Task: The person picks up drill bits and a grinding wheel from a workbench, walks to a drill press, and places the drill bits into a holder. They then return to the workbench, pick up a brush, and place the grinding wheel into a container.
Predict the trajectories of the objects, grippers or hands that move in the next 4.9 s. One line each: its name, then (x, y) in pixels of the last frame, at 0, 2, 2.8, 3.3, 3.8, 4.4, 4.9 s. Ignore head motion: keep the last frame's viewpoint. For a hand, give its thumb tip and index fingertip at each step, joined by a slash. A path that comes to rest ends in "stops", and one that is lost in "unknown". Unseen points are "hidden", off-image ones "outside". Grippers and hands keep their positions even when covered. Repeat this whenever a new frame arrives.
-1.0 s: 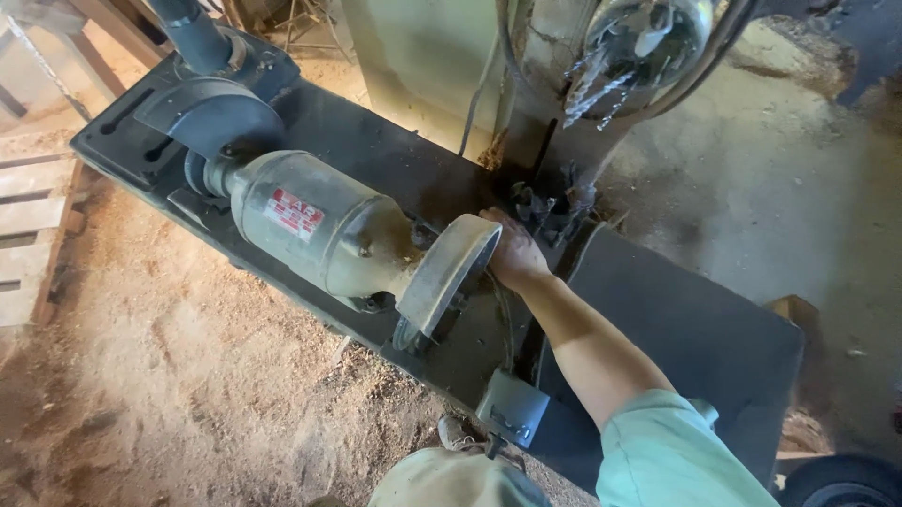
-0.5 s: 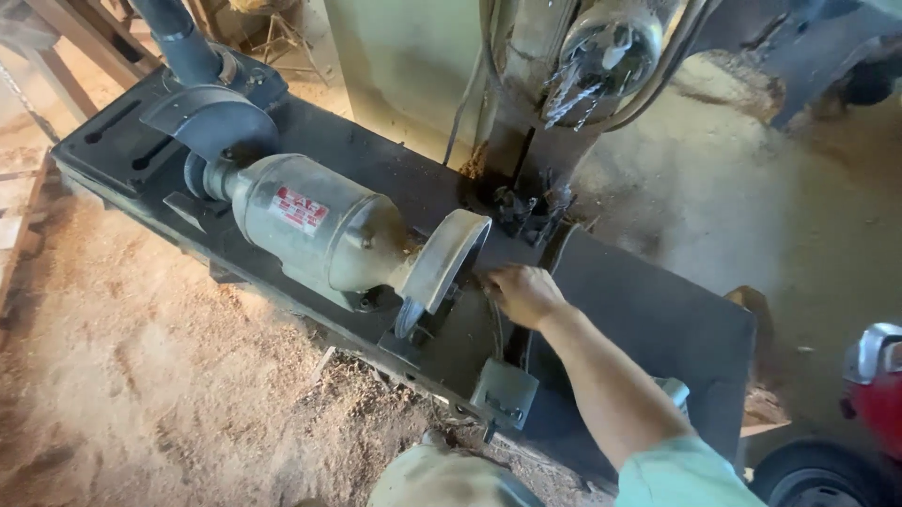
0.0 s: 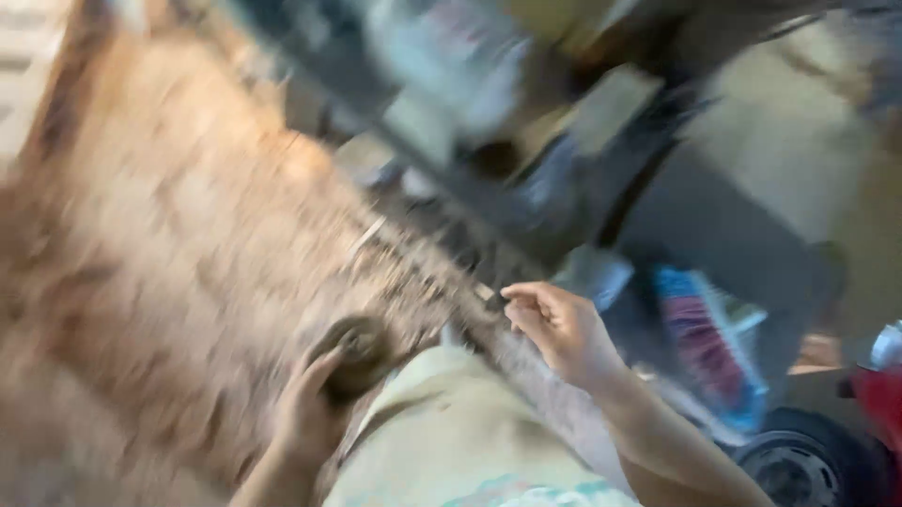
round metal wheel with hub: (352, 355) hidden hidden (344, 244) (348, 238) (349, 220) (349, 226)
small dark metal bit: (490, 297) (640, 32) hidden hidden hidden hidden (625, 31)
right hand: (513, 304)/(504, 294) (635, 44)/(637, 24) (629, 44)/(626, 52) (641, 31)/(620, 48) (656, 40)/(632, 48) (647, 28)/(642, 48) (629, 39)/(640, 23)

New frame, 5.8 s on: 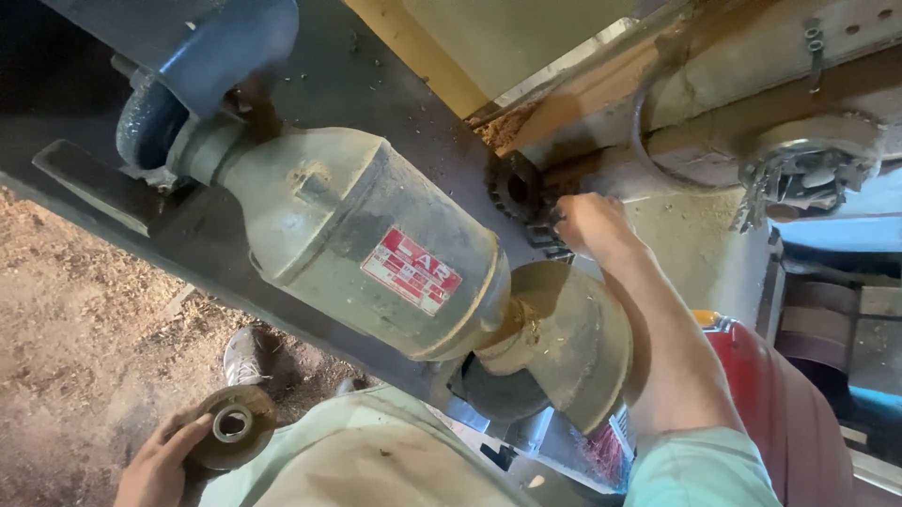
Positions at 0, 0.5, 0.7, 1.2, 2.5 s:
small dark metal bit: (552, 217) (566, 202) stops
right hand: (559, 227)/(562, 222) (576, 212)/(579, 219) (570, 215)/(578, 217) (563, 214)/(565, 204) (574, 204)/(569, 195)

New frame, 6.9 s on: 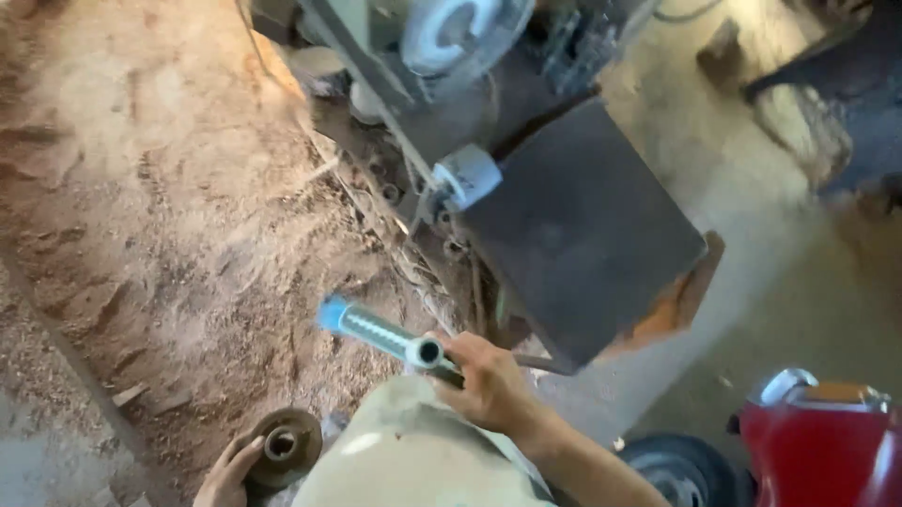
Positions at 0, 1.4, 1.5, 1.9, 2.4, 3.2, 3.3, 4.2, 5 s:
round metal wheel with hub: (283, 445) (255, 392) (258, 388) (89, 436) outside outside outside outside outside
blue and red broom head: (390, 339) (400, 125) (359, 182) (237, 246) (43, 307) outside outside outside outside
left hand: (241, 466)/(263, 442) (235, 404)/(238, 389) (237, 419)/(239, 392) (52, 452)/(61, 431) outside outside outside outside outside
right hand: (437, 377)/(441, 360) (427, 155)/(417, 124) (392, 188)/(377, 162) (258, 259)/(261, 233) (51, 331)/(63, 306) outside outside outside outside

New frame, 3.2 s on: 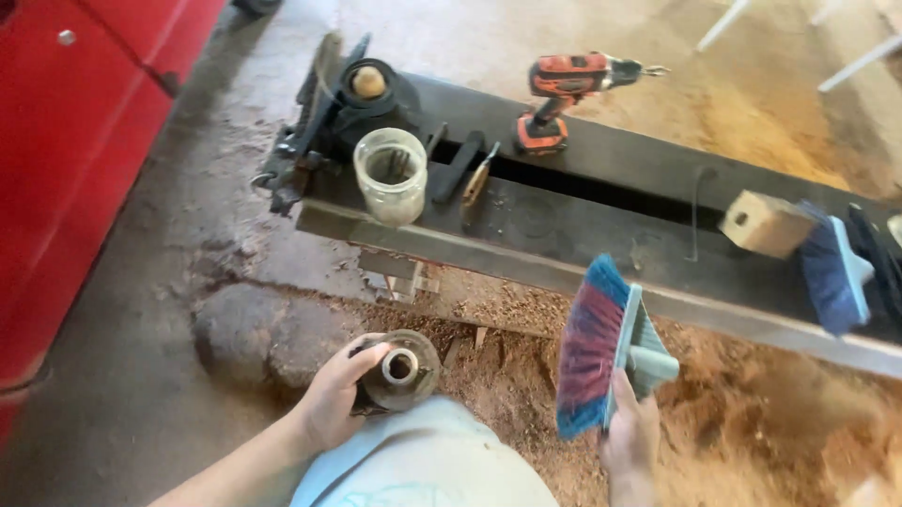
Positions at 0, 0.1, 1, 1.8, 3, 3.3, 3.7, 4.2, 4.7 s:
round metal wheel with hub: (399, 369) (383, 370) (321, 172) (343, 128) (338, 125) (345, 128) (356, 113) (385, 107) (398, 104)
blue and red broom head: (609, 349) (600, 328) (562, 244) (589, 230) stops
left hand: (389, 364)/(400, 348) (376, 379)/(387, 350) (297, 208)/(304, 160) (322, 104)/(326, 116) (311, 105)/(322, 115) (317, 104)/(330, 116) (338, 79)/(346, 100) (390, 86)/(379, 93) (402, 102)/(390, 95)
right hand: (616, 371)/(615, 355) (606, 343)/(605, 332) (543, 235)/(557, 232) (589, 224)/(584, 232) (588, 249)/(570, 270) (543, 233)/(540, 245) (497, 244)/(498, 246) (501, 260)/(501, 260) (489, 251)/(488, 250)

